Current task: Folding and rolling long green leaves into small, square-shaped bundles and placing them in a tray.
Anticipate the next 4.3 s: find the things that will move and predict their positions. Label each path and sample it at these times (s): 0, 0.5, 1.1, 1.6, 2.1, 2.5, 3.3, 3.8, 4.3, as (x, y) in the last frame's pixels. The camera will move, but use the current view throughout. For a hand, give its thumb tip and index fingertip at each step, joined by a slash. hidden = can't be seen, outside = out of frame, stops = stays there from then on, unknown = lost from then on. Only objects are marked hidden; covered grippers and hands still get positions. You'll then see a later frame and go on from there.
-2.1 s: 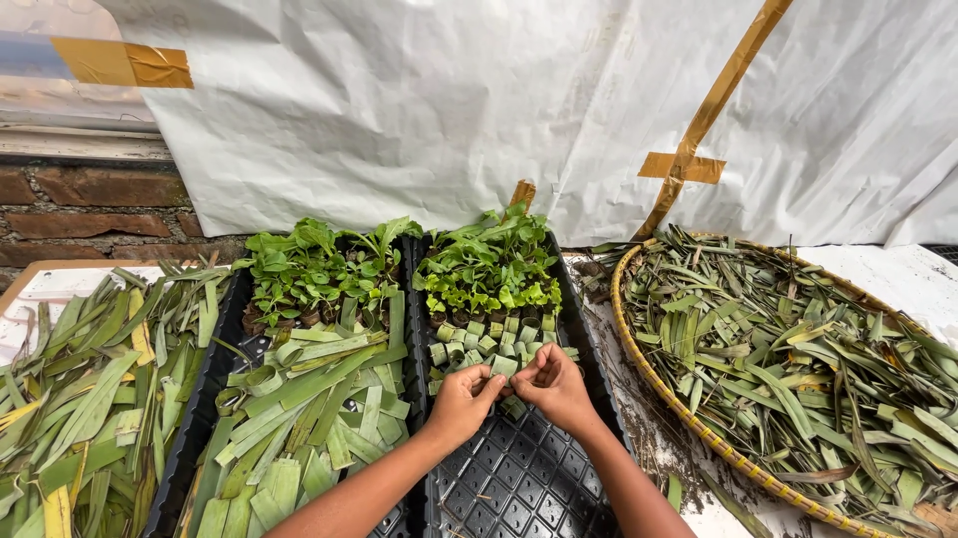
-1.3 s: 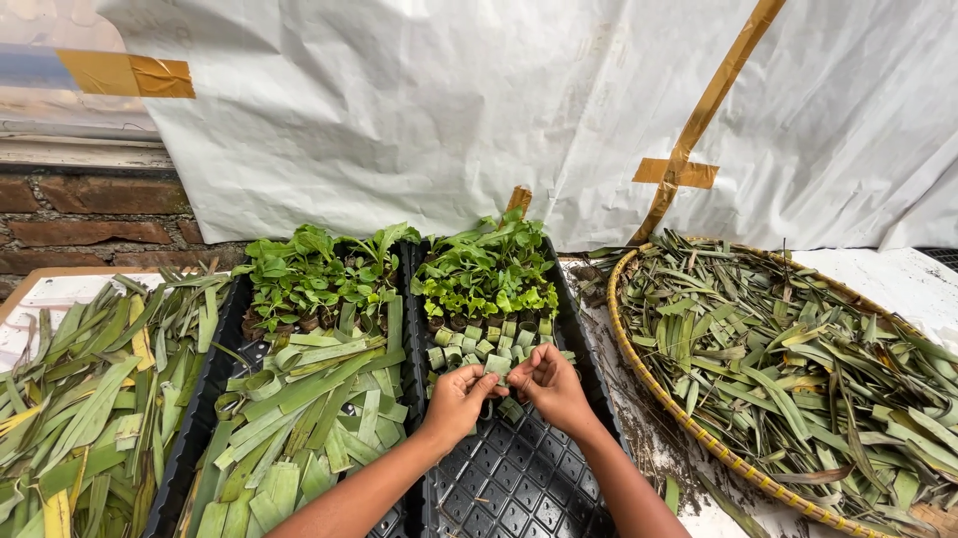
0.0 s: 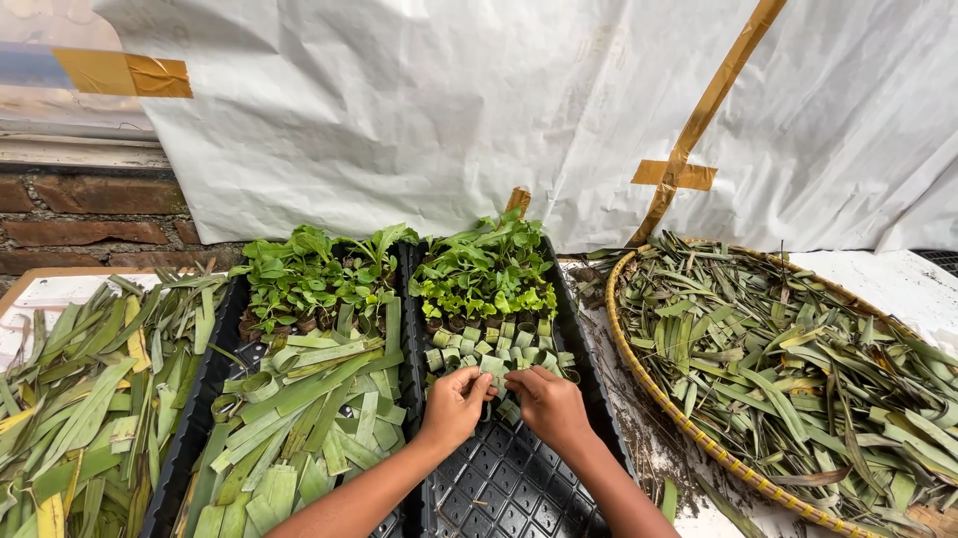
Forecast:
left hand: (492, 380)/(499, 385) (493, 380)/(501, 383) (493, 381)/(499, 384) (487, 371)/(492, 367) (498, 387)/(499, 371) (511, 396)/(491, 364) (341, 431)/(356, 390) (295, 469)/(325, 427) (348, 368)/(342, 354)
right hand: (522, 382)/(507, 378) (510, 390)/(505, 390) (506, 387)/(503, 391) (510, 368)/(508, 376) (502, 374)/(499, 376) (506, 374)/(503, 384) (514, 368)/(518, 389) (513, 368)/(517, 390) (506, 372)/(512, 395)

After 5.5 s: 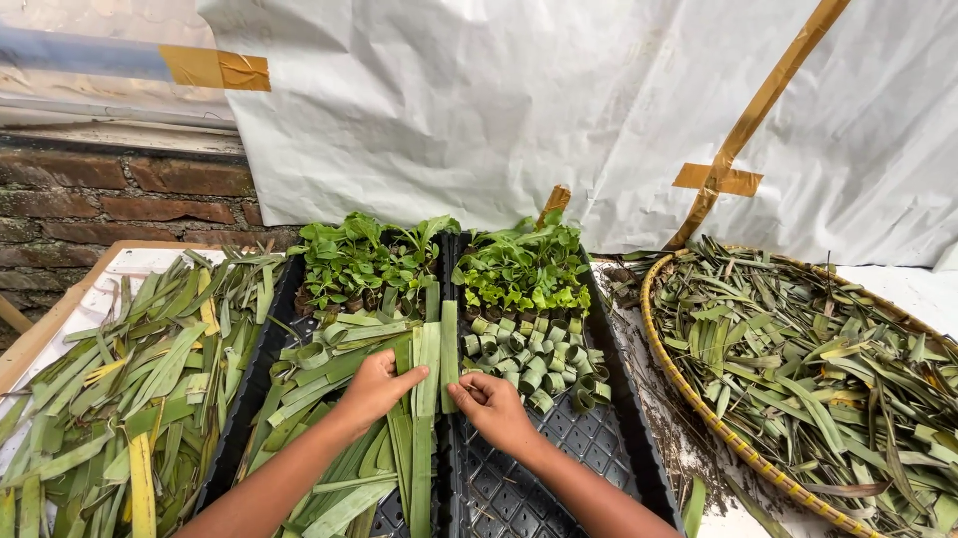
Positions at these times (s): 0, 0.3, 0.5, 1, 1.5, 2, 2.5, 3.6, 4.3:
green leaf strip for rolling: (449, 356) (438, 414) (448, 394) (497, 362) (499, 355) (498, 354) (503, 377) (521, 377) (522, 385)
left hand: (429, 369)/(390, 348) (409, 349)/(405, 329) (452, 401)/(452, 383) (486, 386)/(494, 363) (490, 342)/(499, 324) (500, 366)/(498, 341) (503, 385)/(505, 362) (509, 399)/(509, 378) (514, 395)/(519, 372)
right hand: (450, 389)/(459, 406) (466, 391)/(454, 377) (478, 368)/(477, 361) (493, 369)/(487, 375) (497, 377)/(512, 402) (499, 383)/(509, 402) (529, 357)/(524, 340) (521, 379)/(538, 393) (513, 393)/(522, 393)

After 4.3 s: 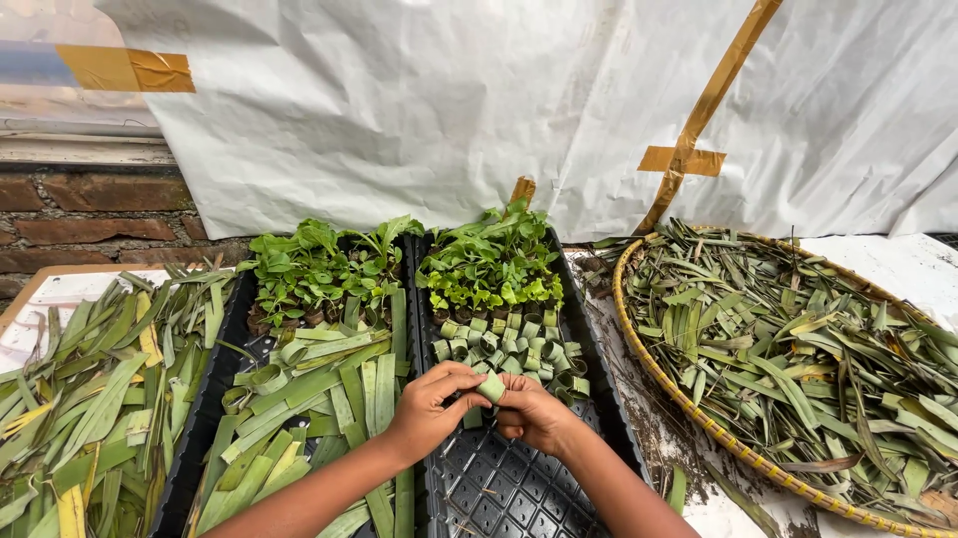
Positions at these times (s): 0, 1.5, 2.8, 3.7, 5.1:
green leaf strip for rolling: (491, 387) (475, 367) (475, 363) (489, 369) (480, 365)
left hand: (483, 400)/(485, 375) (475, 376)/(473, 367) (467, 364)/(467, 359) (483, 379)/(478, 361) (480, 376)/(489, 377)
right hand: (484, 394)/(493, 394) (475, 384)/(468, 384) (477, 382)/(483, 381) (480, 385)/(490, 384) (484, 372)/(482, 375)

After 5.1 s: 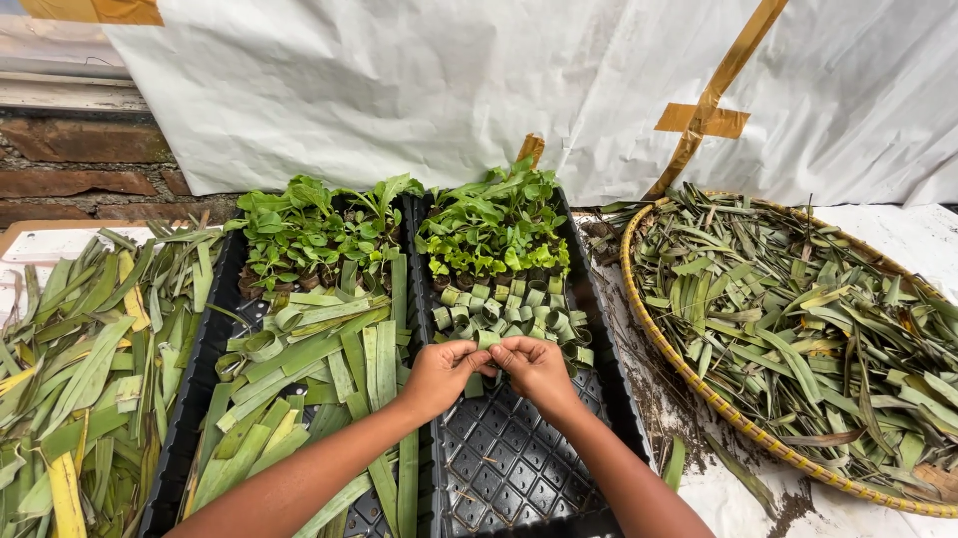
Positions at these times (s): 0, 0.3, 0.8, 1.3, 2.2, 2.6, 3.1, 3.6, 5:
left hand: (488, 351)/(497, 351) (491, 353)/(496, 357) (495, 334)/(502, 339) (502, 331)/(503, 330) (499, 330)/(504, 331) (497, 330)/(505, 331) (501, 329)/(507, 332) (496, 348)/(508, 351) (495, 328)/(502, 321)
right hand: (492, 346)/(489, 350) (491, 346)/(493, 346) (536, 319)/(512, 331) (530, 317)/(528, 319) (512, 330)/(517, 332) (510, 329)/(519, 330) (510, 330)/(520, 330) (507, 331)/(496, 330) (503, 332)/(508, 328)

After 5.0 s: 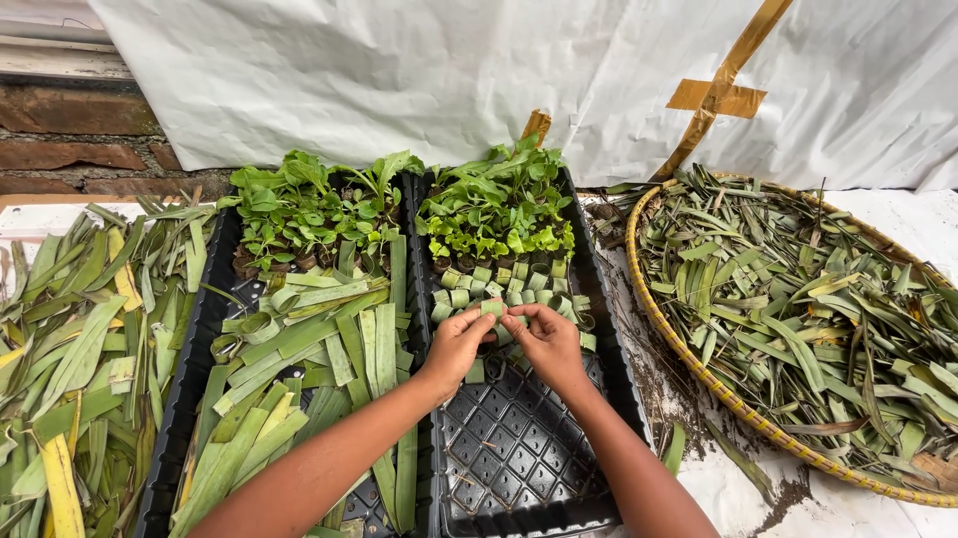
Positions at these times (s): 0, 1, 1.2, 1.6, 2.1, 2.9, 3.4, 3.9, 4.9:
right hand: (504, 319)/(509, 315) (508, 325)/(501, 332) (511, 325)/(505, 337) (513, 322)/(504, 334) (503, 323)/(504, 316) (497, 327)/(501, 318) (506, 327)/(508, 326) (507, 328)/(508, 324) (511, 320)/(508, 315)

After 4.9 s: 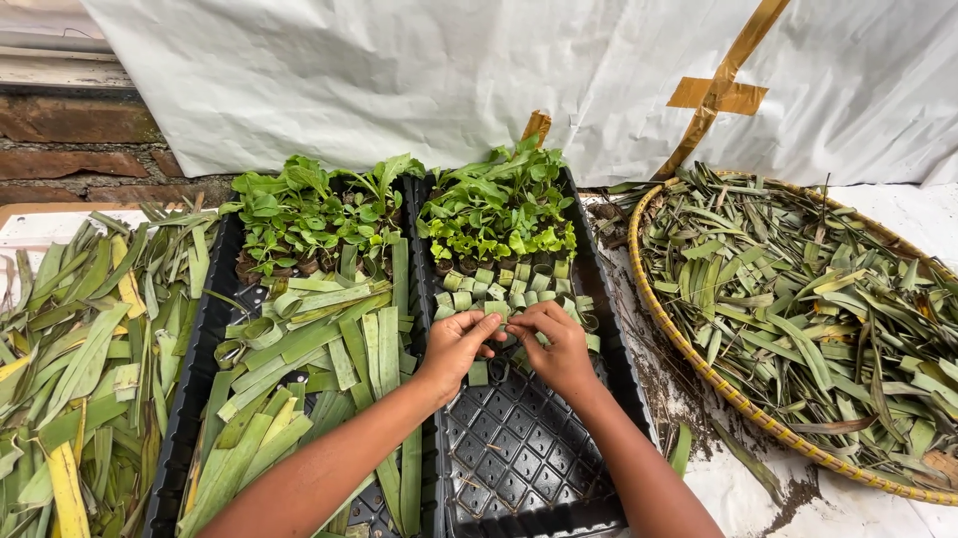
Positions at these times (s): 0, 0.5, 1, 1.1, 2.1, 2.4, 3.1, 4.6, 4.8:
right hand: (513, 322)/(510, 317) (514, 322)/(520, 317) (507, 326)/(517, 334) (507, 328)/(517, 335) (506, 324)/(516, 335) (511, 325)/(517, 329) (512, 327)/(510, 328) (518, 322)/(521, 305) (519, 321)/(522, 305)

